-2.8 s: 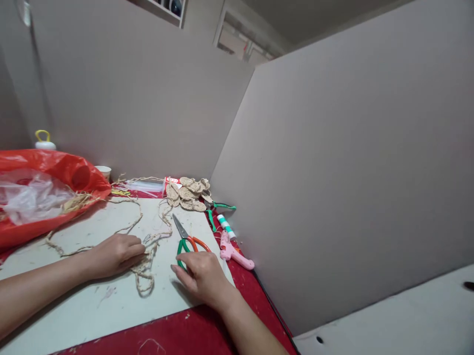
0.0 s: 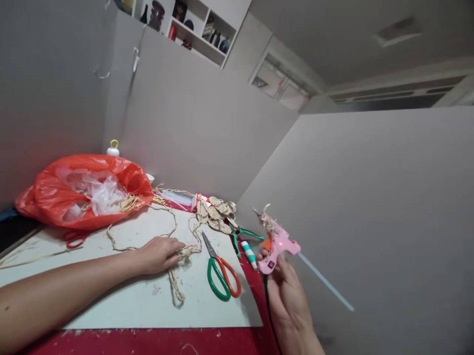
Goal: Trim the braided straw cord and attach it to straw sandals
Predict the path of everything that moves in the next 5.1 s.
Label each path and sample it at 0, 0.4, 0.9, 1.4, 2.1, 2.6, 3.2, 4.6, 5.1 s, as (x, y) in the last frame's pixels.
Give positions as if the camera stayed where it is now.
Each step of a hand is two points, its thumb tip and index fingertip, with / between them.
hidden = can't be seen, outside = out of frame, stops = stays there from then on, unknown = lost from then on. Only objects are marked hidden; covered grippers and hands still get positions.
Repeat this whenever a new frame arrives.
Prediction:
pink hot glue gun: (278, 243) (235, 248) (234, 249) (232, 248) (230, 251) stops
left hand: (180, 257)/(183, 254) (183, 239)/(188, 229) (210, 226)/(213, 220) (215, 247)/(223, 249) (215, 242)/(227, 239) (218, 241)/(223, 242) (212, 231)/(214, 234) (211, 235)/(217, 235) (211, 238)/(217, 238)
right hand: (279, 253)/(273, 250) (227, 247)/(216, 247) (224, 253)/(214, 261) (223, 251)/(211, 256) (220, 255)/(212, 268) (220, 255)/(213, 269) (222, 254)/(212, 267) (224, 252)/(212, 259) (223, 254)/(212, 258)

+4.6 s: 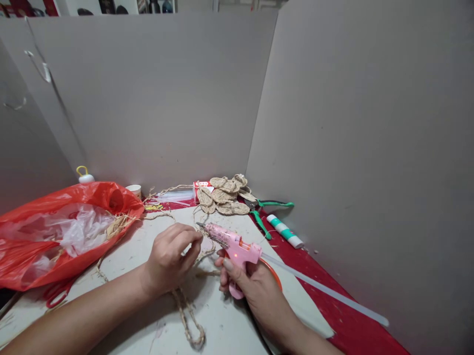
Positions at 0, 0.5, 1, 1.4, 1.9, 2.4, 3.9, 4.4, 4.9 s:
pink hot glue gun: (237, 249) (235, 253) (240, 239) (237, 249) (283, 273) stops
left hand: (197, 242)/(204, 240) (203, 244)/(208, 243) (157, 250)/(162, 253) (116, 289)/(118, 292) outside outside unknown
right hand: (225, 259)/(218, 270) (224, 264)/(217, 268) (233, 253)/(234, 267) (237, 262)/(234, 250) (291, 292)/(285, 277) outside unknown

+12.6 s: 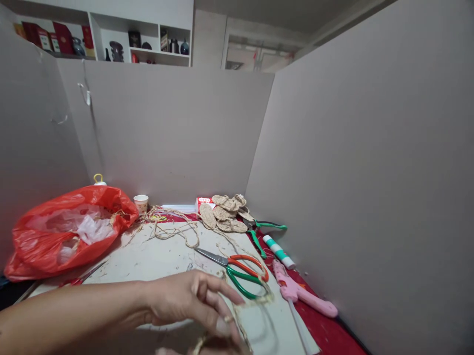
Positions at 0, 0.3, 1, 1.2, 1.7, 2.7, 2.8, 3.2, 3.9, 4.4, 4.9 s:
braided straw cord: (238, 311) (96, 242) (114, 207) (150, 202) (158, 267) (156, 291) (158, 298) (153, 297) (182, 267) (203, 276) (192, 291)
left hand: (233, 334)/(245, 305) (82, 177)/(80, 150) (125, 216)/(132, 194) (161, 213)/(166, 204) (175, 237)/(178, 235) (178, 242)/(180, 245) (177, 242)/(179, 245) (172, 240)/(172, 243) (166, 226)/(168, 230) (191, 264)/(191, 259) (175, 281)/(175, 258)

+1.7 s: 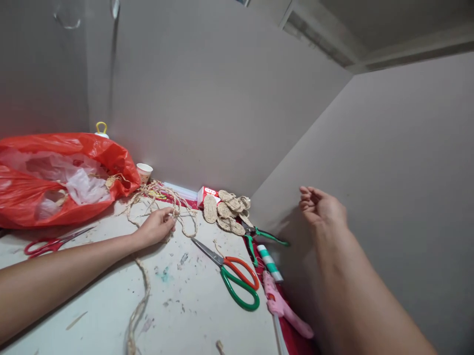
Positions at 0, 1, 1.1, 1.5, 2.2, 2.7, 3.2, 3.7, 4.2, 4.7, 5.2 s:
braided straw cord: (152, 247) (145, 271) (146, 279) (144, 280) (184, 257) (212, 278) (198, 293) (238, 297) (214, 285) (209, 274) (208, 262)
left hand: (178, 221)/(180, 218) (179, 226)/(180, 229) (179, 226)/(179, 229) (173, 222)/(171, 225) (177, 209)/(176, 212) (205, 264)/(203, 256) (190, 285)/(186, 251) outside unknown
right hand: (307, 185)/(308, 189) (257, 207)/(256, 191) (238, 234)/(235, 218) outside/(137, 343) (201, 257)/(190, 267) (208, 268)/(202, 265) (188, 290)/(191, 293) (245, 274)/(249, 265) (209, 279)/(211, 271) (200, 279)/(201, 274) (201, 270)/(202, 270)

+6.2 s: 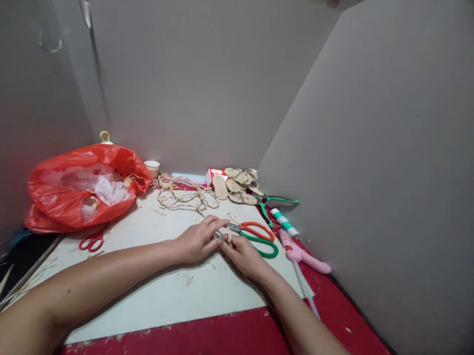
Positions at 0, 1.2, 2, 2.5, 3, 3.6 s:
braided straw cord: (224, 237) (206, 213) (217, 239) (201, 236) (200, 235) (205, 242)
left hand: (222, 242)/(232, 225) (218, 248)/(236, 230) (215, 241)/(218, 244) (201, 238)/(201, 245) (200, 244)/(205, 243) (203, 250)/(208, 250)
right hand: (219, 244)/(224, 256) (225, 238)/(222, 248) (224, 243)/(227, 255) (241, 216)/(244, 224) unknown

